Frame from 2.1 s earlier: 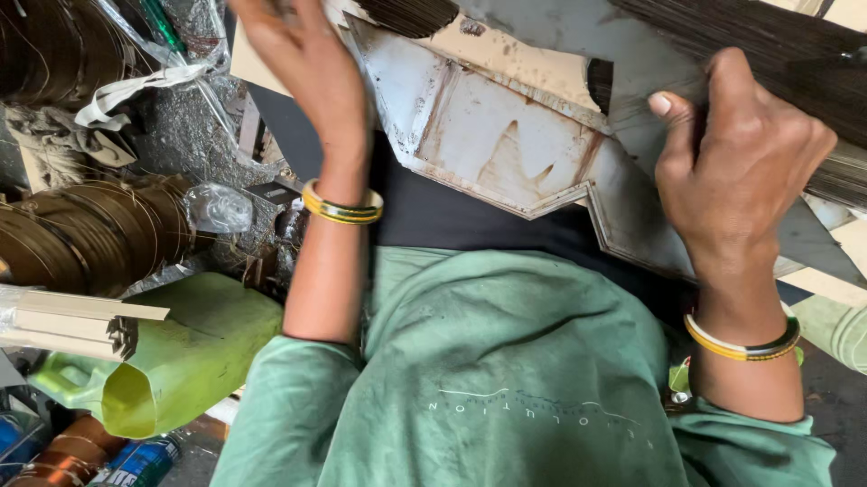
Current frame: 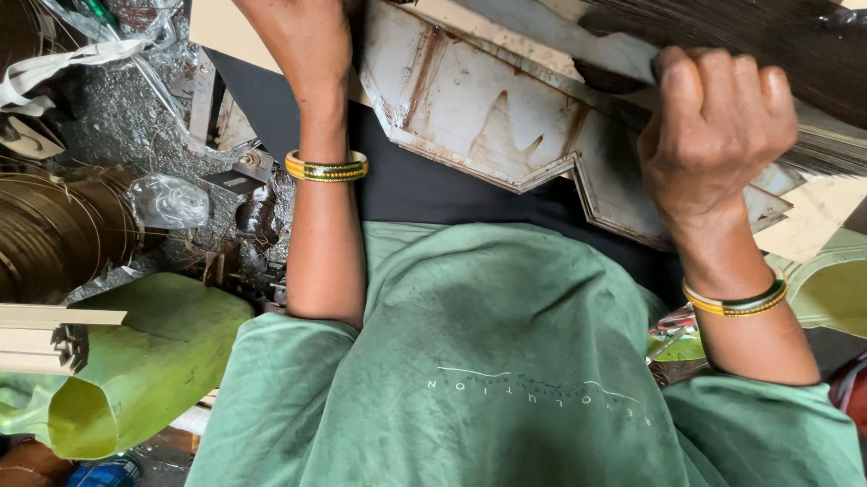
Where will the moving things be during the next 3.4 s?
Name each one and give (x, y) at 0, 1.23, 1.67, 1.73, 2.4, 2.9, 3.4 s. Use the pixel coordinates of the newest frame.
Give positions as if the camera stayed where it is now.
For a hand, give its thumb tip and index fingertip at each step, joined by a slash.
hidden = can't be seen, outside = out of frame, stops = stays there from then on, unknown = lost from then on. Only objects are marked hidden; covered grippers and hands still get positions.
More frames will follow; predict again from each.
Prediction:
thin grey metal lamination sheet: (555, 30) hidden hidden hidden (670, 36) (680, 35) (669, 37)
right hand: (692, 83)/(676, 76) (742, 126)/(750, 121) (750, 105)/(784, 87) (748, 106)/(786, 85) (731, 83)/(780, 75) (734, 80)/(760, 82) (733, 90)/(761, 84)

